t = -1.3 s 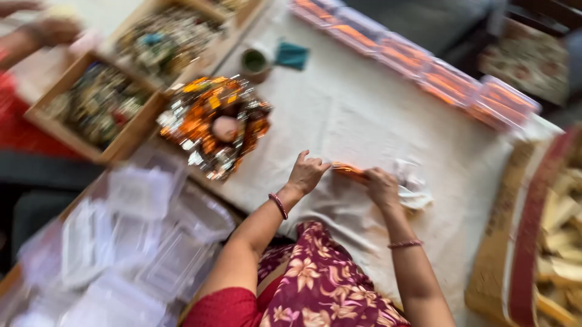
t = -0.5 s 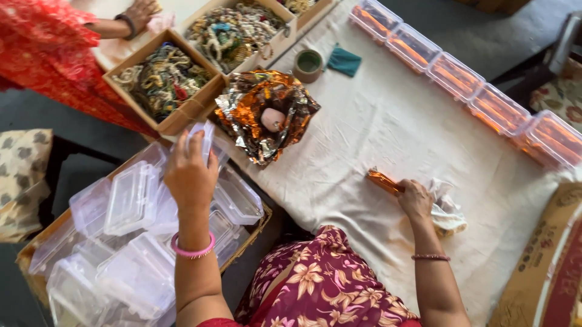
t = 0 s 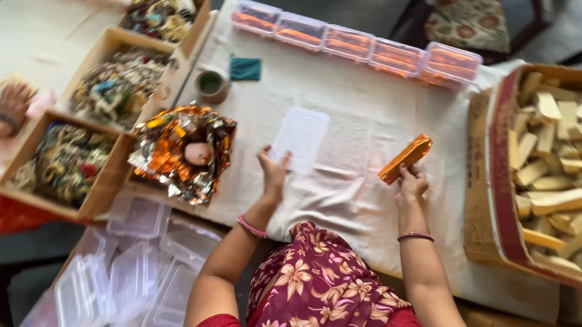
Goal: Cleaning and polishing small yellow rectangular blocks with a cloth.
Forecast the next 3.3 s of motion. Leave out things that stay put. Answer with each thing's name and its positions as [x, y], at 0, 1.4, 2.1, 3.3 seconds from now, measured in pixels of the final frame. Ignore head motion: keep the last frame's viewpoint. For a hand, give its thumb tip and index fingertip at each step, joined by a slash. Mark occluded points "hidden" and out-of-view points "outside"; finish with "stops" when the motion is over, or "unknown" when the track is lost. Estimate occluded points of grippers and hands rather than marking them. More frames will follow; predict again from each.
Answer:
clear plastic box with hinged lid: [299, 139] [343, 137] [349, 152] [342, 147]
orange foil-wrapped bar: [405, 159] [349, 136] [343, 150] [344, 139]
left hand: [291, 152]/[273, 145] [318, 127]/[308, 131] [336, 156]/[337, 146] [320, 174]/[308, 172]
right hand: [402, 164]/[408, 164] [361, 145]/[364, 134] [347, 151]/[343, 147] [338, 171]/[346, 156]

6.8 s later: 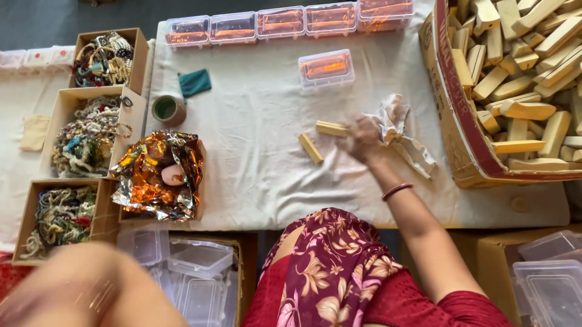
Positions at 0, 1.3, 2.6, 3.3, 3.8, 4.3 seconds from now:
white polishing cloth: [391, 124] [297, 137] [343, 191] [309, 134] [315, 140] [318, 119]
small yellow rectangular block: [311, 148] [308, 132] [305, 135] [303, 149] [312, 137] [310, 143]
small yellow rectangular block: [332, 129] [338, 117] stops
right hand: [334, 143]/[343, 125] [310, 150]/[306, 150] [341, 191]/[337, 187] [310, 144]/[307, 141] [309, 149]/[301, 149] [324, 135]/[318, 127]

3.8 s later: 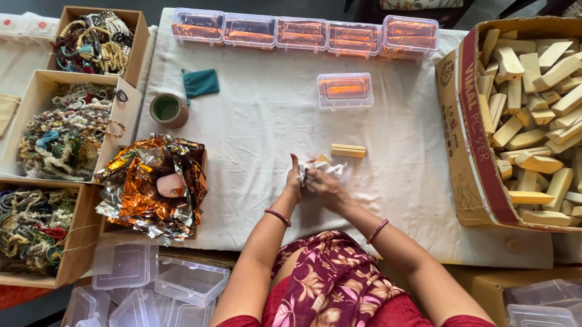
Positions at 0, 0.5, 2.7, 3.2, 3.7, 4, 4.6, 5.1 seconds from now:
white polishing cloth: [326, 172] [329, 149] [318, 164] [318, 164] [318, 163] [327, 153] [337, 161] [317, 153]
small yellow rectangular block: [317, 163] [315, 169] hidden hidden hidden [317, 165] [316, 172] [314, 178]
left hand: [293, 153]/[315, 164] [310, 159]/[314, 158] unknown
right hand: [316, 178]/[307, 177] [332, 164]/[326, 155] [323, 180]/[314, 171] [323, 180]/[316, 170] [322, 179]/[314, 170] [335, 155]/[329, 147] [333, 158]/[335, 150] [321, 171]/[316, 159]

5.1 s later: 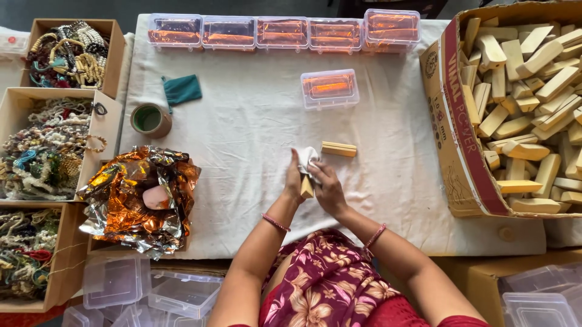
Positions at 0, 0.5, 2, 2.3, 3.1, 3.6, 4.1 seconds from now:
white polishing cloth: [308, 162] [302, 174] [312, 161] [320, 162] [301, 173] [318, 151] [305, 162]
small yellow rectangular block: [307, 185] [314, 161] hidden [311, 171] [312, 168] [313, 168] [307, 181]
left hand: [290, 149]/[313, 154] [300, 158]/[311, 151] [301, 155]/[310, 168] [309, 162]/[313, 167] [302, 164]/[311, 167] [319, 170]/[316, 166] [303, 169]/[312, 171]
right hand: [313, 178]/[308, 167] [305, 187]/[300, 178] [322, 175]/[318, 161] [328, 161]/[323, 153] [308, 175]/[302, 168] [327, 157]/[325, 148] [320, 173]/[310, 164]

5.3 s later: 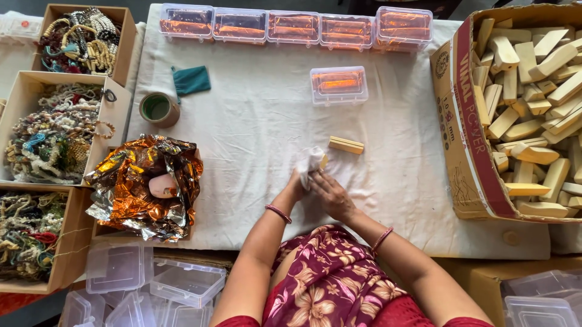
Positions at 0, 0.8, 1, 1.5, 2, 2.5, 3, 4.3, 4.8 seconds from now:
white polishing cloth: [311, 164] [355, 150] [336, 170] [313, 160] [316, 157] [329, 186] [322, 180] [321, 175] [323, 169]
small yellow rectangular block: [320, 164] [368, 162] stops
small yellow rectangular block: [346, 144] [339, 140] [347, 145] [326, 167] [308, 176] [318, 174] [314, 171] [310, 177] [319, 163]
left hand: [308, 159]/[319, 165] [330, 145]/[339, 137] [335, 151]/[345, 134] [309, 162]/[323, 164] [303, 161]/[316, 169] [311, 166]/[315, 168] [293, 166]/[312, 173] [303, 166]/[313, 173] [297, 161]/[315, 170]
right hand: [323, 185]/[309, 178] [350, 167]/[351, 158] [326, 186]/[327, 175] [304, 190]/[310, 165] [306, 188]/[312, 163] [334, 182]/[330, 175] [314, 190]/[311, 173] [321, 168]/[323, 162] [315, 179]/[311, 173]

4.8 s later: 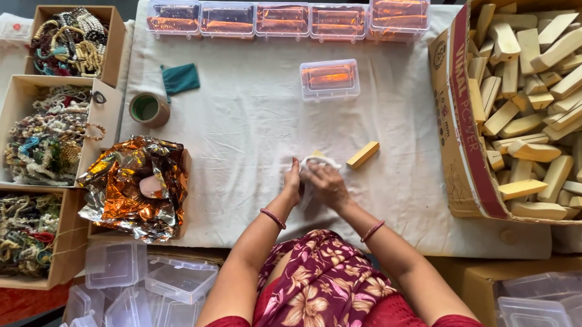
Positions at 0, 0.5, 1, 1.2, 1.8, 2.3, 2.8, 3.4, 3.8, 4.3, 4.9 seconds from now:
white polishing cloth: [316, 166] [321, 166] [317, 171] [325, 166] [333, 172] [335, 173] [332, 173] [329, 160] [318, 164] [316, 166] [308, 179]
small yellow rectangular block: [315, 159] [307, 173] [319, 161] [329, 157] [329, 157] [329, 157] [329, 157] [325, 155] [322, 153] stops
left hand: [292, 157]/[311, 166] [295, 157]/[311, 165] [294, 159]/[316, 170] [315, 171]/[307, 180] [350, 165]/[349, 128] [363, 166]/[366, 133] [348, 165]/[346, 128] [326, 172]/[327, 155] [309, 156]/[316, 146] [295, 144]/[318, 142] [307, 153]/[318, 160]
right hand: [308, 177]/[304, 170] [315, 168]/[311, 159] [305, 186]/[305, 172] [317, 175]/[314, 167] [323, 183]/[319, 177] [322, 183]/[319, 177] [321, 182]/[317, 177] [330, 160]/[341, 144] [316, 171]/[310, 161] [315, 174]/[309, 160] [305, 186]/[302, 178]

